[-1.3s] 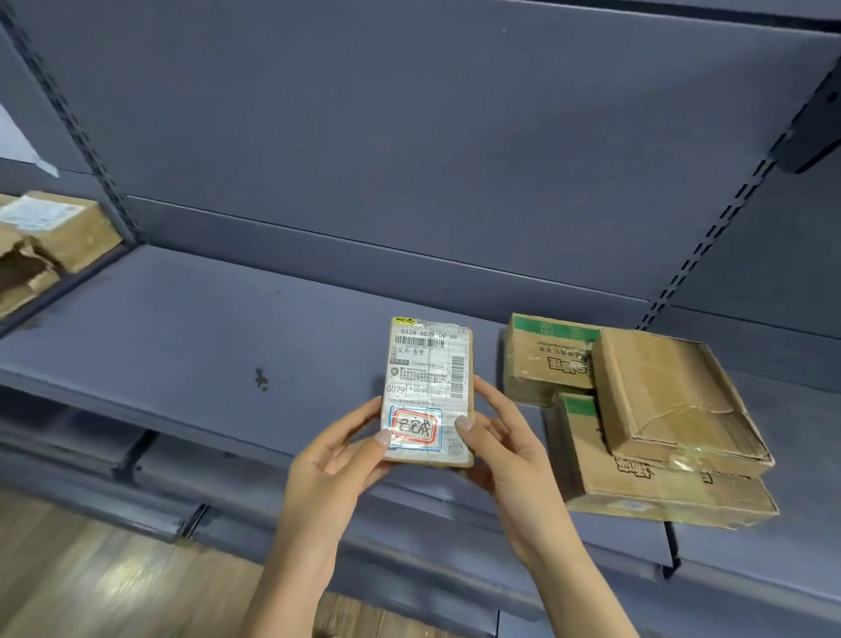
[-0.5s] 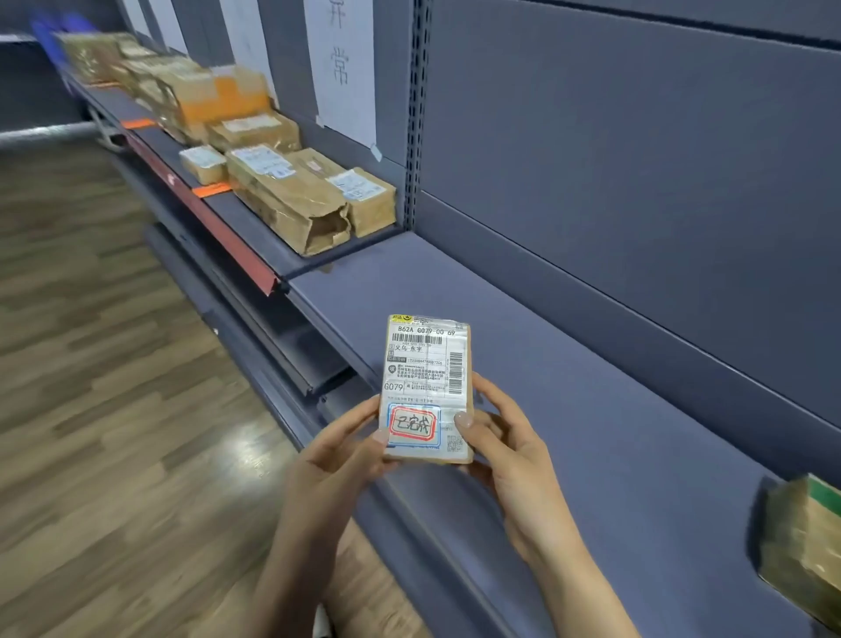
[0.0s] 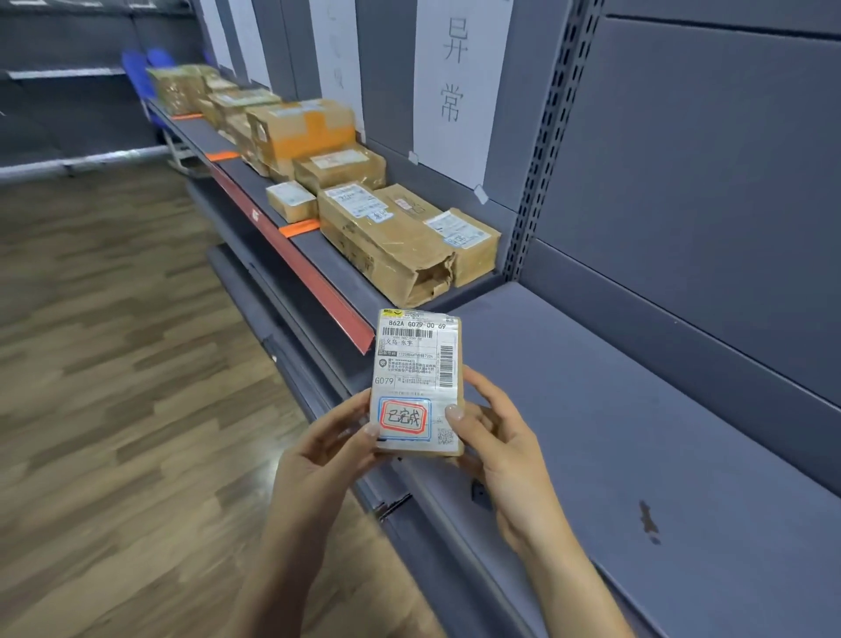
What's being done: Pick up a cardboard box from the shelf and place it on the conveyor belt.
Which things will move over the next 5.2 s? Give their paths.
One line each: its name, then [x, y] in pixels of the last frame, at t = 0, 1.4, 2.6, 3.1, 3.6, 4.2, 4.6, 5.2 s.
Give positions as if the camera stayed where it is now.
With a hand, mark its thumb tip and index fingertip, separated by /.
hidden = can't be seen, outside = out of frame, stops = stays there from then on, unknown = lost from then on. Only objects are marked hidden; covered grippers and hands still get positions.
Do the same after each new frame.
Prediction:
small cardboard box with white shipping label and red-blue sticker: [417, 383] [246, 145] [147, 86] [188, 87] [196, 79] [183, 79] [199, 78] [213, 98]
left hand: [377, 434]/[380, 397] [247, 206]/[253, 198] [193, 164]/[202, 153] [231, 162]/[240, 150] [243, 158]/[251, 142] [234, 145]/[242, 129] [239, 146]/[245, 128] [248, 168]/[253, 147]
right hand: [446, 415]/[452, 373] [292, 211]/[300, 193] [215, 166]/[232, 153] [249, 165]/[262, 150] [258, 162]/[273, 148] [268, 146]/[272, 129] [275, 155]/[288, 147] [272, 175]/[298, 171]

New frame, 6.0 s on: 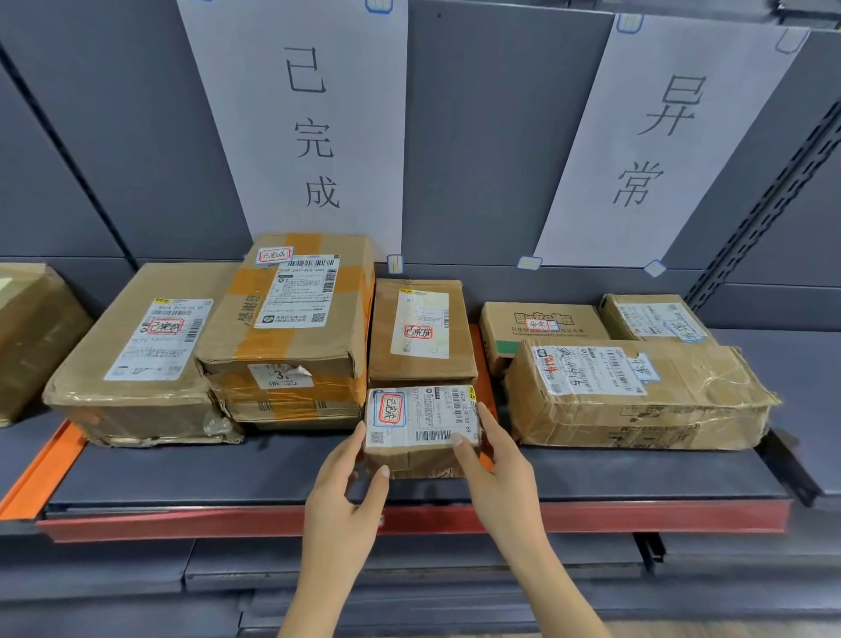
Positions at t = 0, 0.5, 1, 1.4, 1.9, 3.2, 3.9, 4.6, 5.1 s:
left hand: [385, 470]/[366, 420] [389, 470]/[371, 425] [404, 478]/[384, 431] [407, 473]/[386, 422] [494, 418]/[488, 366] outside outside outside outside
right hand: [456, 435]/[478, 394] [450, 447]/[472, 395] [442, 483]/[454, 422] [445, 474]/[458, 416] [545, 440]/[577, 397] outside outside outside outside

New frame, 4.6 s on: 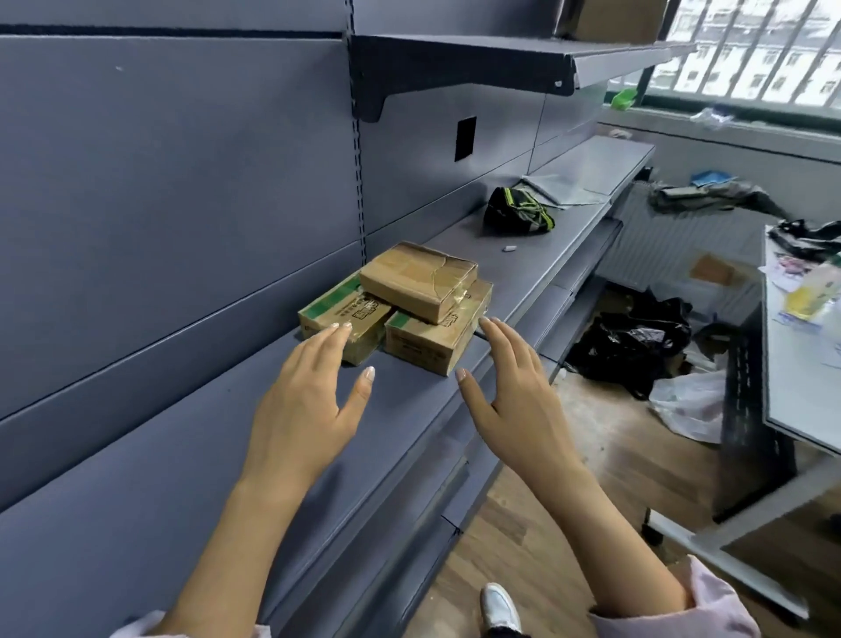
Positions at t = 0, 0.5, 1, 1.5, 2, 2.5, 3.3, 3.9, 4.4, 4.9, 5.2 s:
flat cardboard box with faded label and blue sticker: [419, 279] [419, 279] [419, 279] [420, 282] [419, 264] [418, 276] [419, 305] [425, 300] [429, 293] [429, 282] [419, 277]
left hand: [369, 370]/[348, 323] [429, 292]/[399, 267] [428, 283]/[397, 264] [415, 282]/[376, 274] [412, 275]/[375, 257] [383, 268]/[343, 244] [376, 272]/[353, 252] [391, 263]/[353, 246] [406, 270]/[385, 254] [447, 258]/[403, 245] [390, 258]/[360, 247]
right hand: [460, 365]/[481, 312] [494, 276]/[493, 241] [471, 265]/[468, 240] [455, 259]/[452, 254] [457, 254]/[452, 239] [455, 252]/[443, 231] [447, 252]/[435, 225] [458, 254]/[439, 245] [469, 256]/[450, 233] [459, 280]/[448, 239] [459, 276]/[452, 236]

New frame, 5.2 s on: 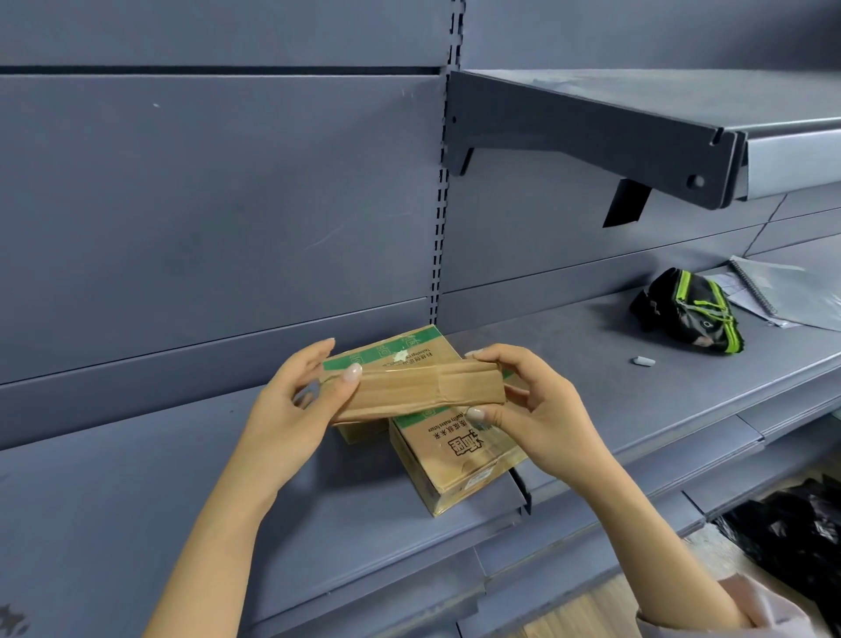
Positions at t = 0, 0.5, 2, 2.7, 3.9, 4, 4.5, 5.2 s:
flat cardboard box with faded label and blue sticker: [414, 391] [416, 371] [403, 353] [404, 406] [422, 303] [424, 293] [393, 337] [58, 489]
left hand: [352, 367]/[344, 333] [358, 364]/[360, 357] [384, 396]/[317, 354] [350, 425]/[314, 315] [341, 390]/[324, 331] [354, 382]/[323, 328] [343, 391]/[310, 358] outside
right hand: [466, 412]/[472, 357] [474, 407]/[480, 357] [457, 403]/[484, 365] [484, 398]/[476, 354] [500, 369]/[510, 313] [517, 365]/[518, 302] [463, 384]/[469, 340] [192, 481]/[193, 431]

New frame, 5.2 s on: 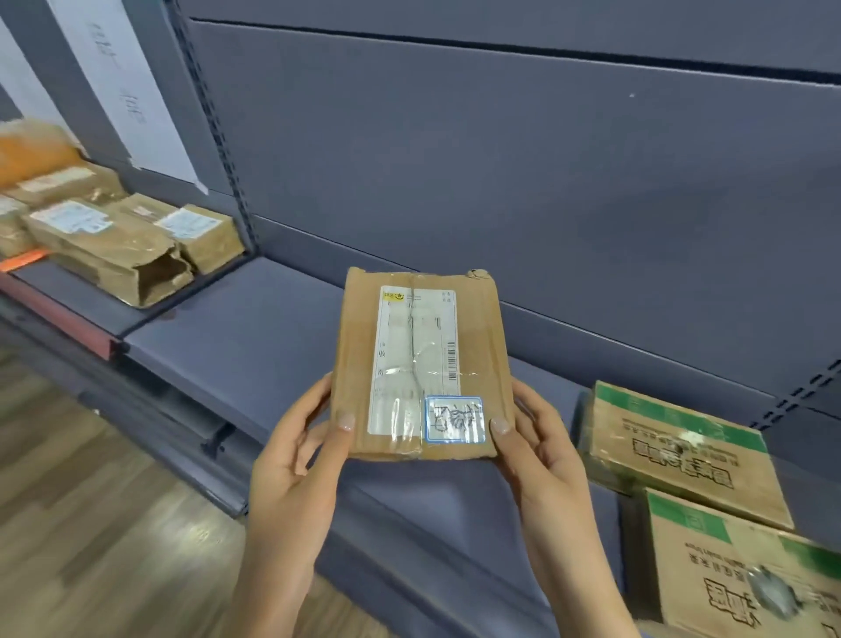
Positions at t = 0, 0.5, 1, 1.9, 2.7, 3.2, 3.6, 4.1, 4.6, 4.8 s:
flat cardboard box with faded label and blue sticker: [420, 364] [209, 330] outside outside outside outside outside outside outside outside
left hand: [354, 417]/[342, 373] [145, 379]/[136, 347] outside outside outside outside outside outside outside outside
right hand: [484, 420]/[499, 381] [284, 365]/[294, 334] [72, 339]/[96, 312] outside outside outside outside outside outside outside

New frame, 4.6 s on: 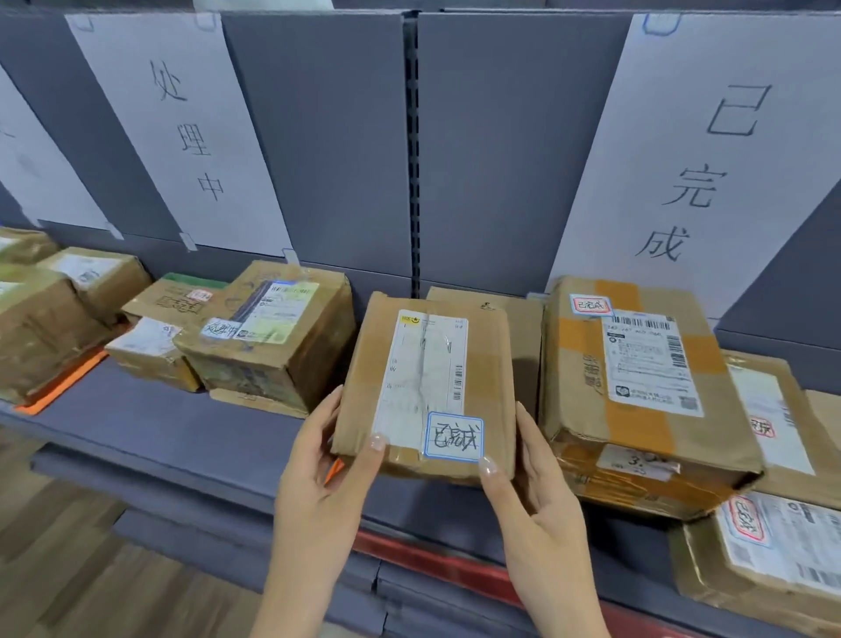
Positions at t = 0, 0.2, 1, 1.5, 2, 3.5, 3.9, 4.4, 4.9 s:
flat cardboard box with faded label and blue sticker: [428, 387] [444, 382] [459, 394] [458, 393] [463, 387] [484, 328] stops
left hand: [379, 439]/[354, 389] [394, 427]/[372, 377] [411, 423]/[395, 368] [402, 444]/[383, 375] [418, 470]/[408, 401] [442, 385]/[437, 342] [423, 362]/[431, 317] [529, 473]/[555, 411] outside/[840, 602]
right hand: [477, 465]/[514, 404] [487, 461]/[527, 403] [491, 462]/[528, 418] [481, 475]/[515, 423] [445, 488]/[481, 433] [472, 402]/[494, 347] [523, 413]/[558, 356] [657, 595]/[759, 586] outside

